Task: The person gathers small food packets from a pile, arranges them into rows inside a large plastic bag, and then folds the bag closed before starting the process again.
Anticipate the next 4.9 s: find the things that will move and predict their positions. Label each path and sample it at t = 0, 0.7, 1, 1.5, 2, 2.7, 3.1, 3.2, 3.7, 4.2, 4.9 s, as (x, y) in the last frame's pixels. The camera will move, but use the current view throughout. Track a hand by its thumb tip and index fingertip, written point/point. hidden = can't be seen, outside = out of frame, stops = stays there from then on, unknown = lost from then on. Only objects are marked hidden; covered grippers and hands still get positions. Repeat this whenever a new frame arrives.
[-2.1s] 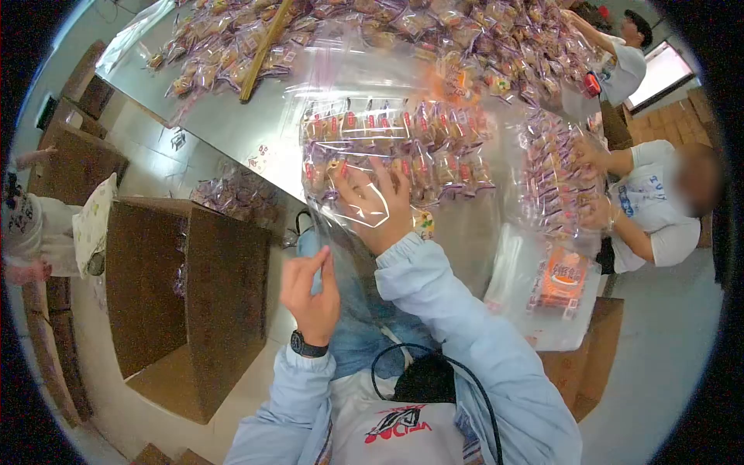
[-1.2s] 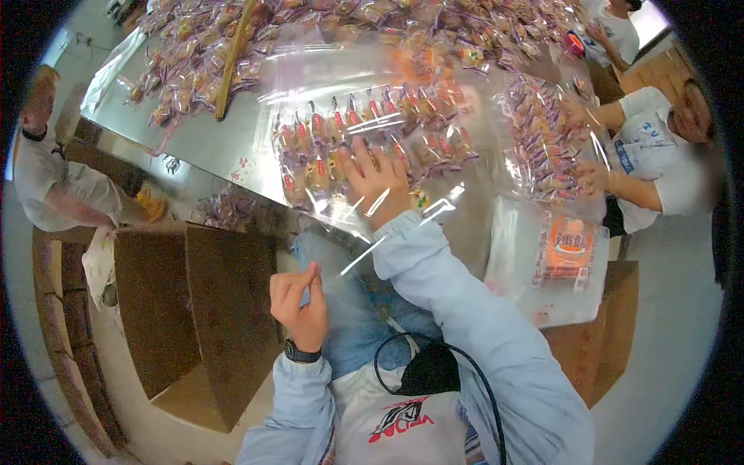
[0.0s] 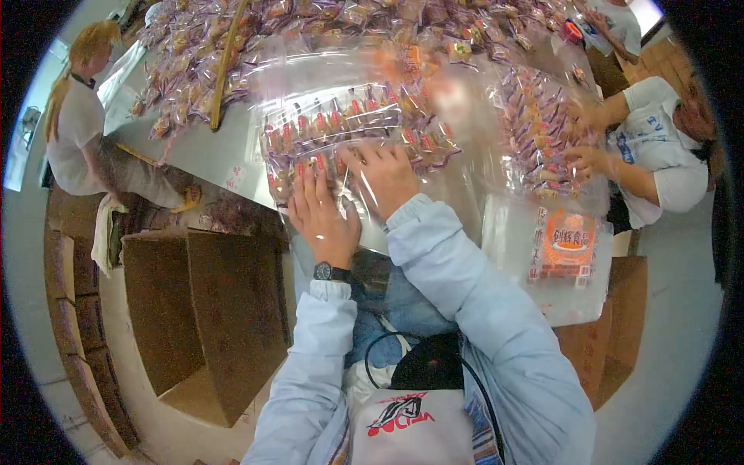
large clear plastic bag: (355, 157) (365, 159) (366, 158) (373, 156) (372, 158) (372, 157) (369, 154) (370, 153) (372, 145) (366, 147) (356, 163)
small yellow and purple snack packet: hidden (393, 205) (395, 207) (391, 230) (393, 233) (390, 234) (388, 237) (387, 238) (382, 236) (386, 223) (392, 203)
row of purple snack packets: (360, 163) (365, 162) (363, 159) (369, 156) (370, 156) (370, 153) (365, 153) (367, 154) (371, 147) (362, 151) (357, 156)
left hand: (343, 200)/(319, 168) (358, 180)/(356, 152) (356, 173)/(353, 140) (377, 166)/(378, 135) (390, 173)/(391, 131) (402, 161)/(410, 129) (418, 157)/(434, 128) (417, 151)/(428, 128) (442, 159)/(450, 131) (430, 154)/(442, 134) (344, 190)/(339, 158)
right hand: (356, 174)/(344, 154) (389, 221)/(393, 189) (391, 215)/(397, 187) (390, 231)/(386, 204) (387, 233)/(384, 205) (387, 229)/(385, 207) (383, 236)/(382, 214) (383, 240)/(382, 217) (380, 236)/(380, 211) (379, 241)/(381, 213) (384, 207)/(374, 180)

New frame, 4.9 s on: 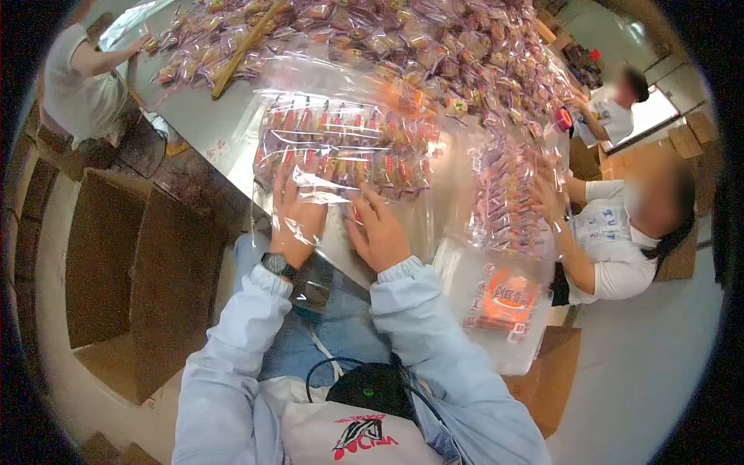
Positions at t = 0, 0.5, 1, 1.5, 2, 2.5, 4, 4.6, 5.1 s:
large clear plastic bag: (339, 177) (339, 174) (326, 178) (324, 175) (327, 170) (325, 168) (331, 164) (335, 164) (336, 161)
small yellow and purple snack packet: (357, 224) (344, 224) (345, 214) (340, 204) (344, 191) (341, 187) hidden hidden hidden
row of purple snack packets: (343, 171) (342, 171) (331, 178) (329, 175) (332, 169) (330, 167) (334, 151) (340, 150) (340, 148)
left hand: (320, 199)/(327, 167) (321, 184)/(315, 159) (313, 181)/(313, 162) (316, 178)/(311, 165) (317, 178)/(314, 157) (316, 177)/(313, 155) (313, 173)/(309, 148) (320, 190)/(318, 157) (329, 161)/(338, 139)
right hand: (351, 225)/(351, 198) (344, 239)/(339, 212) (331, 206)/(344, 185) (335, 208)/(323, 178) (336, 189)/(328, 176) (334, 183)/(329, 160) (336, 160)/(323, 134) (341, 167)/(346, 132) (346, 166)/(341, 141)

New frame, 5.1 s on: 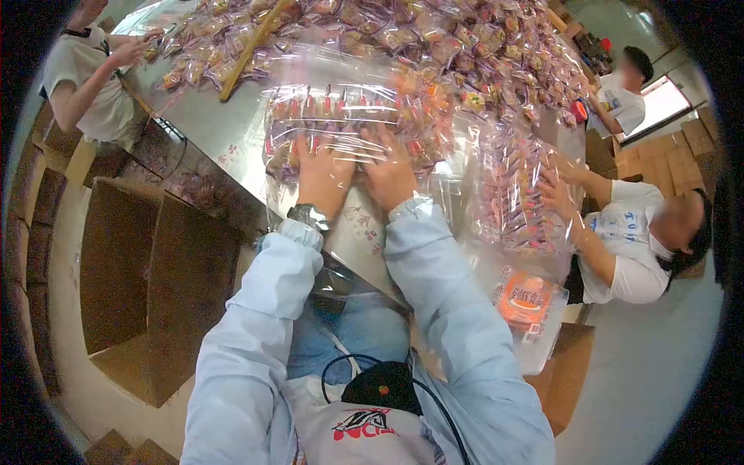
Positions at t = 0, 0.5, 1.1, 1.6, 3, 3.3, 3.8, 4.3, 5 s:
left hand: (345, 164)/(353, 140) (346, 164)/(359, 131) (363, 171)/(367, 129) (367, 171)/(379, 139) (383, 175)/(377, 136) (383, 171)/(370, 133) (379, 162)/(374, 126) (373, 153)/(376, 122) (378, 161)/(382, 123)
right hand: (363, 168)/(356, 143) (368, 164)/(363, 143) (374, 175)/(370, 166) (378, 199)/(376, 192) (420, 178)/(407, 151) (408, 173)/(401, 142) (396, 164)/(404, 137) (392, 161)/(394, 132) (396, 157)/(390, 131)

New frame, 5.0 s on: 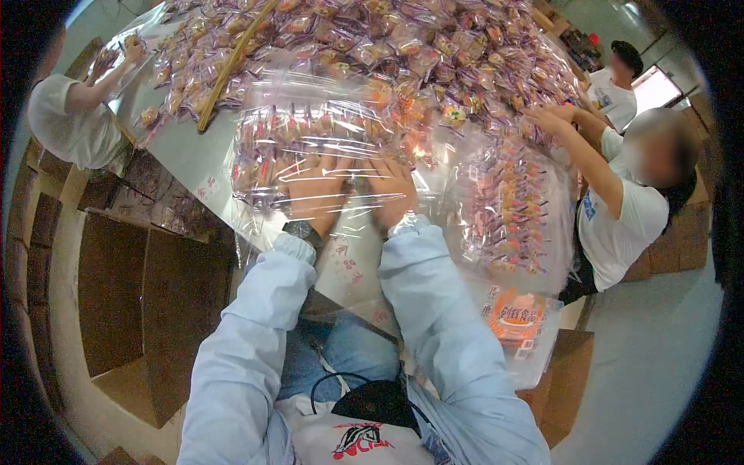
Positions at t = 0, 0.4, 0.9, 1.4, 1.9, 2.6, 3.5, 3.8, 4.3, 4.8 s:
large clear plastic bag: (323, 180) (321, 183) (321, 181) (321, 180) (318, 179) (316, 181) (319, 195) stops
row of purple snack packets: (322, 172) (321, 174) (321, 175) (320, 174) (319, 170) (317, 173) (317, 190) (318, 180) stops
left hand: (352, 187)/(353, 147) (346, 184)/(353, 153) (328, 181)/(337, 149) (319, 186)/(328, 155) (331, 187)/(330, 151) (315, 256)/(321, 225) (305, 223)/(309, 190) (301, 206)/(312, 172) (307, 190)/(312, 164) (303, 193)/(310, 167)
right hand: (371, 181)/(363, 155) (370, 189)/(362, 158) (351, 186)/(350, 163) (344, 183)/(349, 157) (343, 185)/(354, 153) (345, 238)/(342, 202) (337, 210)/(328, 177) (333, 196)/(325, 167) (337, 193)/(328, 167) (336, 201)/(335, 178)

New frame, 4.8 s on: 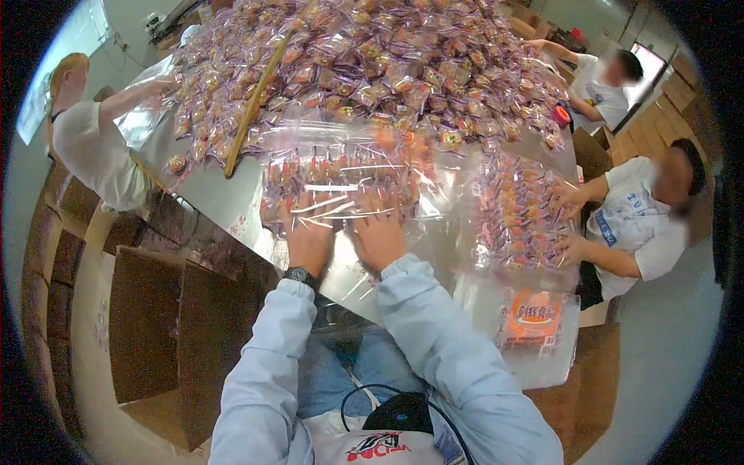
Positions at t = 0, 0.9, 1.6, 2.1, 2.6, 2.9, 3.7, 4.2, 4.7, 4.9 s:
left hand: (326, 223)/(330, 200) (373, 220)/(380, 199) (371, 216)/(378, 189) (355, 276)/(356, 262) (330, 284)/(312, 259) (322, 258)/(306, 225) (290, 214)/(287, 189) (292, 215)/(290, 188) (317, 236)/(305, 212) (335, 250)/(322, 218)
right hand: (355, 227)/(352, 207) (409, 243)/(402, 224) (417, 258)/(403, 239) (383, 315)/(374, 291) (309, 235)/(304, 203) (315, 228)/(306, 204) (313, 217)/(302, 191) (313, 223)/(305, 194) (374, 327)/(368, 317) (408, 304)/(403, 293)

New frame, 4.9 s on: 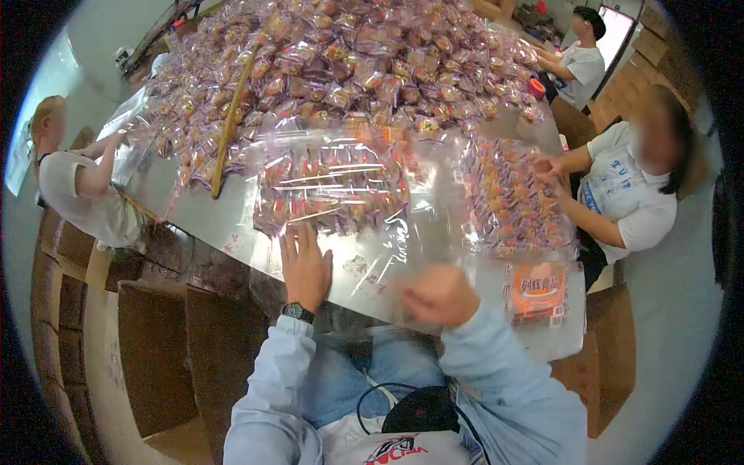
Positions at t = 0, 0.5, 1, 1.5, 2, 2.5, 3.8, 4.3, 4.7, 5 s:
large clear plastic bag: (331, 229) (331, 213) (332, 209) (325, 207) (323, 209) (317, 210) (321, 207) (334, 206) (336, 212) (341, 223)
handful of purple snack packets: hidden hidden hidden hidden (355, 89) (342, 95) (332, 101) (361, 79) (418, 91) (495, 227)
left hand: (328, 253)/(310, 223) (341, 225)/(335, 207) (335, 231)/(343, 212) (344, 229)/(340, 206) (347, 229)/(342, 206) (348, 233)/(340, 217) (349, 227)/(338, 207) (349, 228)/(337, 205) (349, 233)/(337, 209) (376, 251)/(366, 225)
right hand: (405, 295)/(399, 284) (415, 125)/(433, 104) (401, 78)/(408, 59) (365, 100)/(375, 78) (339, 106)/(352, 74) (332, 113)/(342, 82) (336, 114)/(326, 95) (360, 78)/(356, 64) (422, 92)/(424, 68) (502, 233)/(509, 203)

